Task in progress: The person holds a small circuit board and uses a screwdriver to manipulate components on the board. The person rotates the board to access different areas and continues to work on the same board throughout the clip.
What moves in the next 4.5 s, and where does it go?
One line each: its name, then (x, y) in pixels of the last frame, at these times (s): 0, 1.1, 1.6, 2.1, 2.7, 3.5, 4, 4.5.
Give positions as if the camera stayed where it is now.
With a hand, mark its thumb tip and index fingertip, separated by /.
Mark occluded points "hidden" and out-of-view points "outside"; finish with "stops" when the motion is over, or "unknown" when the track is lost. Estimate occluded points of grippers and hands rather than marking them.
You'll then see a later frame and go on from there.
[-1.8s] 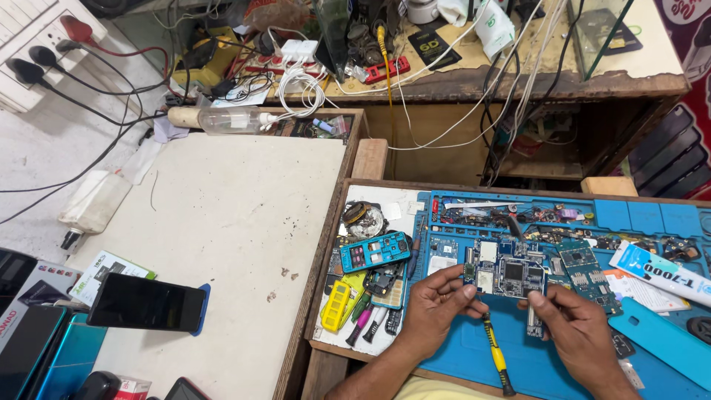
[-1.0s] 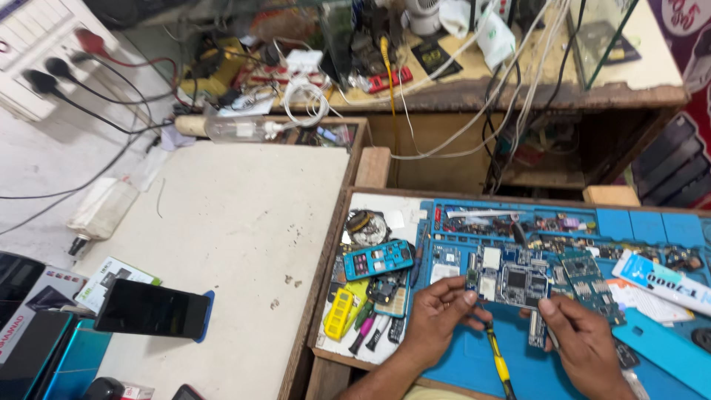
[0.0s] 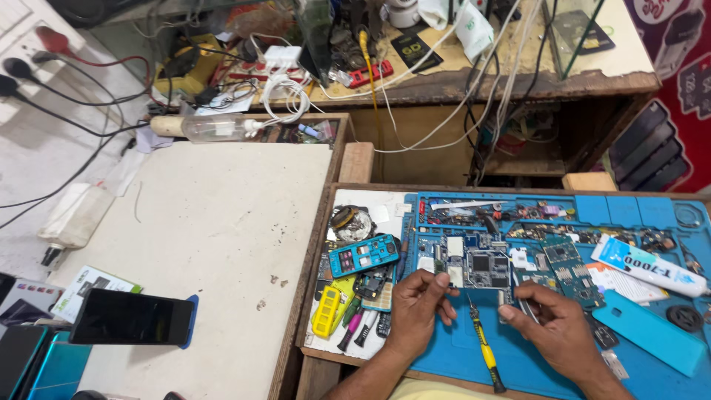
blue circuit board: (475, 266) (479, 275) (477, 278) (477, 291) (468, 271) (463, 269) (457, 268) (462, 278)
black and white toothbrush: (512, 272) (535, 257) (529, 256) (525, 260) (526, 256) (518, 262) (506, 272) (517, 267)
left hand: (442, 278)/(445, 292) (475, 309)/(481, 318) (475, 313)/(481, 321) (484, 335)/(485, 325) (459, 294)/(468, 302) (453, 287)/(463, 297) (439, 277)/(451, 281) (443, 282)/(454, 287)
right hand: (506, 314)/(507, 301) (515, 298)/(522, 272) (511, 301)/(519, 275) (504, 304)/(517, 283) (509, 310)/(517, 274) (495, 317)/(511, 278) (489, 330)/(499, 291) (495, 353)/(502, 270)

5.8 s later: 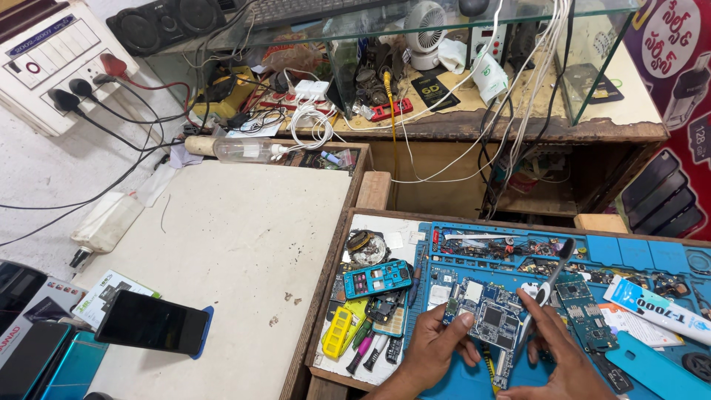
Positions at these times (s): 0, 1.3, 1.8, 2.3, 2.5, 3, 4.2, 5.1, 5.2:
blue circuit board: (489, 316) (494, 327) (492, 325) (481, 315) (481, 310) (476, 298) (483, 293) stops
black and white toothbrush: (543, 293) (544, 292) (545, 294) (534, 301) (527, 305) (531, 304) (556, 296) (549, 297) (547, 297)
left hand: (467, 316)/(479, 322) (490, 354)/(471, 287) (488, 353)/(469, 286) (473, 327)/(455, 278) (456, 309)/(454, 275) (433, 292)/(443, 267) (458, 307)/(470, 298) stops
right hand: (497, 389)/(521, 291) outside/(526, 297) (509, 395)/(522, 291) (513, 392)/(519, 309) (521, 388)/(517, 322) (523, 352)/(524, 332) (523, 332)/(538, 312) (522, 330)/(537, 313) (518, 335)/(535, 316)

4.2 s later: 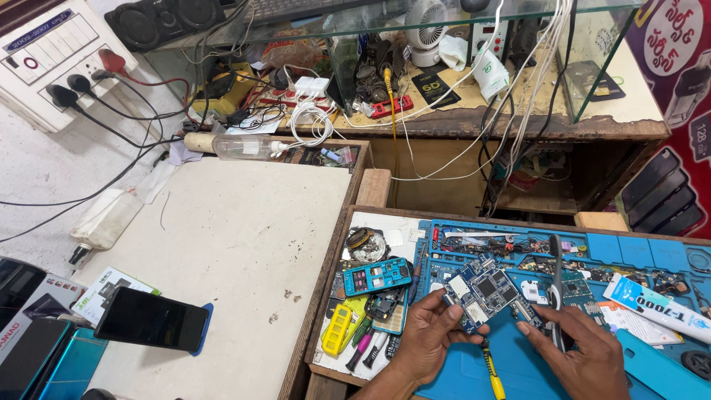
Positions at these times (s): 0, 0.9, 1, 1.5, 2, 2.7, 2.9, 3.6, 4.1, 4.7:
blue circuit board: (482, 291) (481, 290) (480, 291) (490, 298) (491, 304) (492, 323) (492, 325) (493, 340) (482, 333) (480, 314)
black and white toothbrush: (555, 294) (548, 295) (547, 295) (552, 294) (549, 297) (538, 303) (535, 305) (530, 308) stops
left hand: (457, 305)/(470, 296) (456, 305)/(469, 297) (454, 303)/(467, 297) (464, 312)/(476, 311) (466, 317)/(481, 329) (479, 366)/(494, 319) (483, 375)/(493, 312) (466, 381)/(493, 308) (439, 339)/(486, 308) (477, 325)/(488, 332)
right hand: (522, 331)/(537, 311) (521, 328)/(537, 311) (517, 333)/(534, 314) (521, 328)/(536, 309) (521, 330)/(538, 320) (518, 345)/(530, 324) (516, 347)/(526, 324) (515, 349)/(522, 327) (514, 351)/(522, 331) (515, 350)/(529, 348)

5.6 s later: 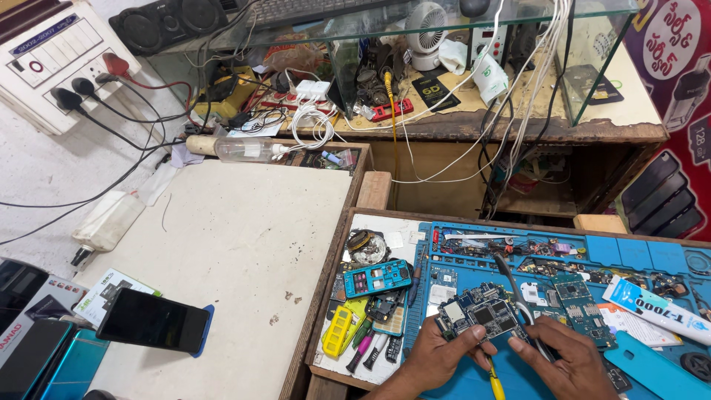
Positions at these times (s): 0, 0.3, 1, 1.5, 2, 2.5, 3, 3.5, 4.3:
blue circuit board: (480, 317) (481, 317) (497, 322) (504, 324) (502, 324) (507, 323) (506, 324) (505, 326) (501, 330)
black and white toothbrush: (523, 309) (523, 309) (533, 305) (535, 304) (533, 306) (537, 302) (537, 303) (536, 304) (530, 311)
left hand: (479, 328)/(488, 331) (483, 333)/(489, 333) (478, 328)/(487, 325) (472, 321)/(468, 288) (471, 318)/(467, 291) (463, 311)/(472, 292) (463, 311)/(471, 296) (468, 317)/(465, 303) (464, 308)/(467, 318)
right hand: (515, 344)/(521, 338) (519, 345)/(522, 336) (529, 336)/(532, 344) (536, 332)/(535, 343) (534, 333)/(534, 346) (539, 330)/(538, 340) (538, 331)/(540, 343) (535, 334)/(539, 345) (532, 340)/(536, 350)

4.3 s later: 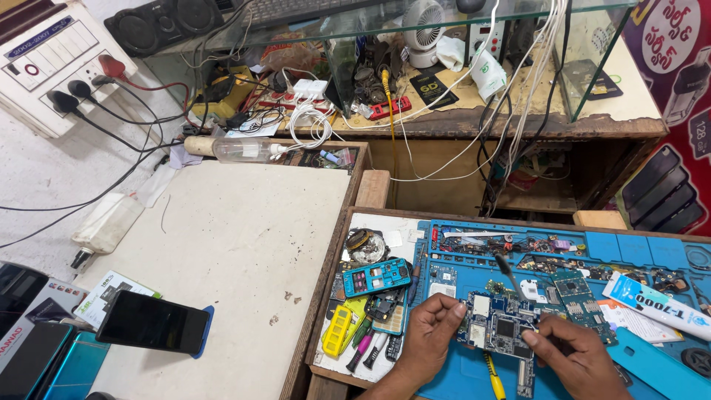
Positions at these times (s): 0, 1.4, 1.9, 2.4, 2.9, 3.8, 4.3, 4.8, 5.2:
blue circuit board: (500, 327) (506, 330) (509, 325) (483, 294) (483, 300) (456, 287) (448, 281) (451, 285) (473, 298)
black and white toothbrush: (529, 308) (525, 304) (534, 301) (560, 299) (524, 312) (530, 317) stops
yellow and black screwdriver: (494, 377) (494, 377) (494, 377) (494, 377) (494, 377) (494, 377) (486, 361) (566, 311) (549, 338)
left hand: (462, 306)/(466, 316) (468, 317)/(470, 323) (477, 324)/(479, 319) (463, 311)/(462, 301) (457, 304)/(464, 299) (436, 295)/(424, 266) (438, 297)/(413, 262) (456, 310)/(427, 273) (467, 313)/(463, 292)
right hand: (531, 337)/(535, 346) (533, 337)/(537, 346) (537, 331)/(539, 342) (559, 325)/(556, 291) (531, 343)/(522, 308) (502, 366)/(497, 346) (494, 383)/(490, 372) (560, 344)/(555, 299) (541, 351)/(536, 325)

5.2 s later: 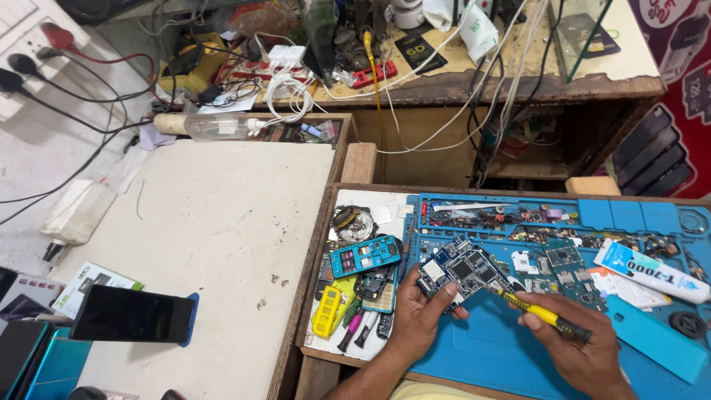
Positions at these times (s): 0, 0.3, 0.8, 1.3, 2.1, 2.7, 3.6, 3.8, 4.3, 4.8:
yellow and black screwdriver: (535, 311) (529, 311) (524, 312) (501, 332) (494, 328) (485, 332) (489, 335) (487, 333) (526, 315) (517, 325)
left hand: (453, 286)/(449, 265) (455, 287)/(456, 273) (451, 280)/(456, 271) (448, 278)/(447, 264) (447, 279)/(446, 264) (449, 281)/(448, 266) (451, 285)/(452, 270) (451, 286)/(451, 272) (452, 278)/(454, 270) (454, 288)/(458, 283)
right hand: (527, 320)/(523, 295) (520, 319)/(520, 294) (515, 312)/(513, 292) (489, 327)/(488, 305) (494, 331)/(491, 312) (484, 327)/(480, 310) (485, 335)/(482, 313) (485, 333)/(482, 311) (519, 313)/(517, 296) (513, 327)/(514, 308)

